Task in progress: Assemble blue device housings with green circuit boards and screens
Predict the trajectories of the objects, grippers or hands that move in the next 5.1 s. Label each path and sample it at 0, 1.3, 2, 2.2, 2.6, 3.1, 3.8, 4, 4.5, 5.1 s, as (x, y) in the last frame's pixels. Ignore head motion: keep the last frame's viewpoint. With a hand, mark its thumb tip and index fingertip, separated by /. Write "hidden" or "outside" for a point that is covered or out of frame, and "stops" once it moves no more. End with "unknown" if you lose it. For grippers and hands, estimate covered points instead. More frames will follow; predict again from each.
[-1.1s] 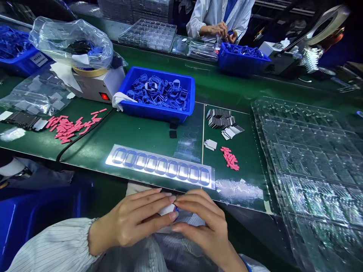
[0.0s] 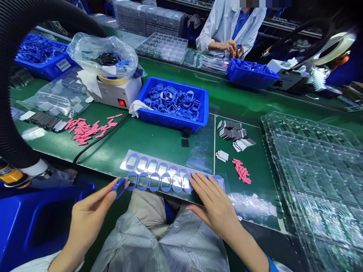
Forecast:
blue device housing with screen: (119, 187) (112, 251) (201, 209) (208, 215) (197, 209) (205, 199) (205, 191) (200, 195) (160, 205) (24, 237)
clear strip of blue faceplates: (170, 183) (179, 225) (201, 161) (204, 162) (205, 163) (203, 158) stops
blue faceplate with clear window: hidden hidden hidden (196, 200) (207, 202) (210, 203) (215, 205) (225, 206) (217, 214) (56, 193)
left hand: (118, 191)/(119, 181) (100, 252)/(115, 244) (202, 220)/(202, 208) (209, 224)/(211, 212) (194, 215)/(196, 201) (202, 199)/(202, 189) (203, 186)/(203, 179) (200, 191)/(202, 184) (154, 202)/(162, 192) (23, 241)/(24, 219)
right hand: (190, 202)/(191, 178) (200, 207)/(184, 202) (216, 183)/(222, 169) (213, 203)/(215, 191) (217, 199)/(215, 190) (211, 204)/(207, 195) (214, 212)/(213, 197) (226, 214)/(226, 195) (218, 224)/(201, 203) (63, 183)/(48, 194)

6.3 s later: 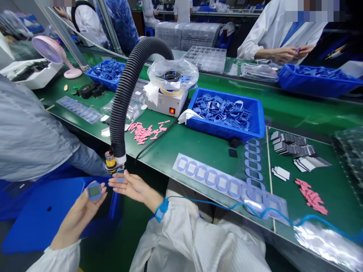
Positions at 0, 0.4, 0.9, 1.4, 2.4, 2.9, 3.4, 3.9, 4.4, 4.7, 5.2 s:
blue device housing with screen: (94, 191) (141, 183) (201, 193) (278, 217) (286, 211) (289, 213) (287, 216) (289, 216) (305, 240) (291, 235) (290, 230)
blue faceplate with clear window: (120, 175) (161, 219) (275, 247) (339, 238) (325, 234) (304, 218) (294, 219) (289, 213) (303, 236) (289, 232) (289, 227)
left hand: (94, 190)/(95, 182) (139, 185)/(143, 176) (197, 189)/(202, 184) (268, 207)/(277, 205) (280, 202)/(281, 196) (294, 218)/(284, 205) (283, 226)/(284, 210) (282, 224)/(303, 213) (289, 239)/(320, 231) (304, 239)/(304, 236) (268, 222)/(289, 227)
right hand: (124, 168)/(115, 177) (166, 212)/(149, 222) (304, 256)/(248, 239) (354, 236)/(317, 225) (318, 244)/(325, 221) (295, 230)/(326, 209) (286, 229)/(312, 210) (279, 228)/(318, 216) (304, 238)/(303, 234) (295, 239)/(293, 235) (278, 232)/(295, 215)

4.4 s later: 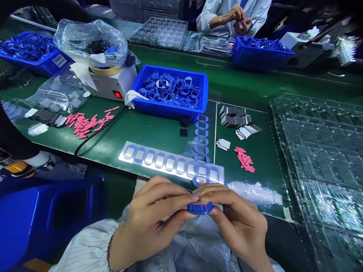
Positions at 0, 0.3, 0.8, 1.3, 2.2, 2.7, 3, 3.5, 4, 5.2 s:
blue device housing with screen: (200, 207) (194, 205) (199, 199) (195, 200) (195, 195) (205, 199) (200, 206) (204, 209) (214, 215) hidden
blue faceplate with clear window: (200, 203) (194, 202) (199, 196) (195, 196) (195, 192) (205, 195) (200, 203) hidden hidden hidden
left hand: (189, 209)/(203, 197) (198, 207)/(199, 203) (187, 195)/(197, 196) (188, 199)/(192, 198) (189, 194)/(189, 195) (199, 200)/(201, 196) (199, 208)/(199, 202) (204, 227)/(200, 187) (198, 204)/(204, 183) unknown
right hand: (205, 204)/(201, 201) (204, 205)/(197, 203) (192, 203)/(203, 185) (203, 199)/(201, 194) (206, 198)/(202, 195) (201, 196)/(208, 193) (208, 206)/(205, 204) (205, 218)/(213, 194) (219, 208)/(215, 198) outside

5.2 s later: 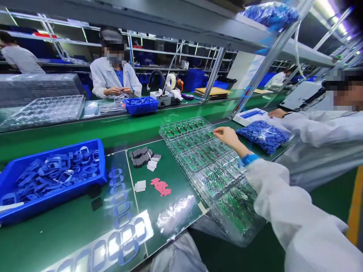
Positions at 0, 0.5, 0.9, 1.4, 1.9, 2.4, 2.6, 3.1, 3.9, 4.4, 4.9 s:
green circuit board: hidden (212, 130) (183, 202) (150, 271) outside outside outside outside outside outside outside
right hand: (211, 132)/(212, 130) (207, 121)/(207, 120) (187, 200)/(187, 200) outside outside/(122, 270) outside outside outside outside outside outside

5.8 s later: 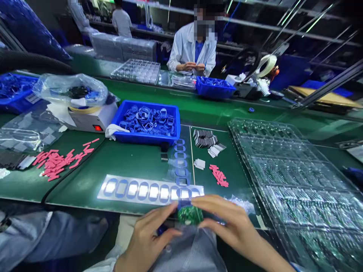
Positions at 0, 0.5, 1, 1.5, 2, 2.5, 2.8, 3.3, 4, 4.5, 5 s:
blue device housing with screen: (188, 211) (211, 117) hidden hidden hidden hidden hidden hidden hidden hidden hidden
green circuit board: (190, 215) (211, 116) hidden hidden hidden hidden hidden hidden hidden hidden hidden
small black LCD screen: (164, 156) (164, 156) (164, 156) (164, 160) (168, 236) (183, 233) (189, 237) (196, 236) (184, 219) (221, 252) (210, 247)
left hand: (177, 230)/(176, 203) (146, 197)/(152, 195) (149, 196)/(154, 194) (149, 197)/(155, 194) (165, 245)/(179, 240) (185, 247)/(191, 225) (190, 251)/(196, 229) (202, 253)/(199, 228) (188, 222)/(186, 211) (199, 244)/(213, 243) (210, 259)/(213, 239)
right hand: (202, 217)/(195, 201) (209, 124)/(213, 118) (185, 158)/(183, 157) (161, 159)/(164, 155) (169, 228)/(168, 233) (194, 222)/(192, 231) (200, 226)/(197, 233) (205, 231)/(204, 239) (220, 219)/(213, 206) (207, 258)/(210, 235) (218, 245)/(220, 249)

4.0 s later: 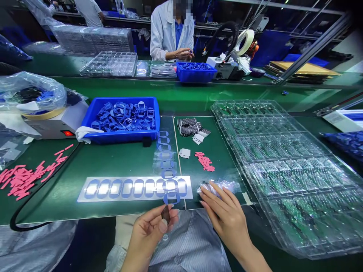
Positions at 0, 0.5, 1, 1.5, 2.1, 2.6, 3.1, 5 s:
small black LCD screen: (166, 215) (199, 244) (188, 241) (189, 237) (190, 232) (178, 213) (179, 236) (213, 212)
left hand: (167, 219)/(169, 206) (175, 242)/(194, 235) (186, 255)/(193, 232) (191, 260)/(189, 229) (196, 248)/(192, 223) (180, 218)/(174, 196) (176, 245)/(194, 211) (179, 207)/(185, 209)
right hand: (207, 206)/(198, 195) (185, 253)/(188, 229) (197, 237)/(198, 241) (198, 222)/(196, 230) (199, 223)/(197, 232) (208, 197)/(205, 195) (196, 266)/(179, 239) (229, 221)/(205, 198)

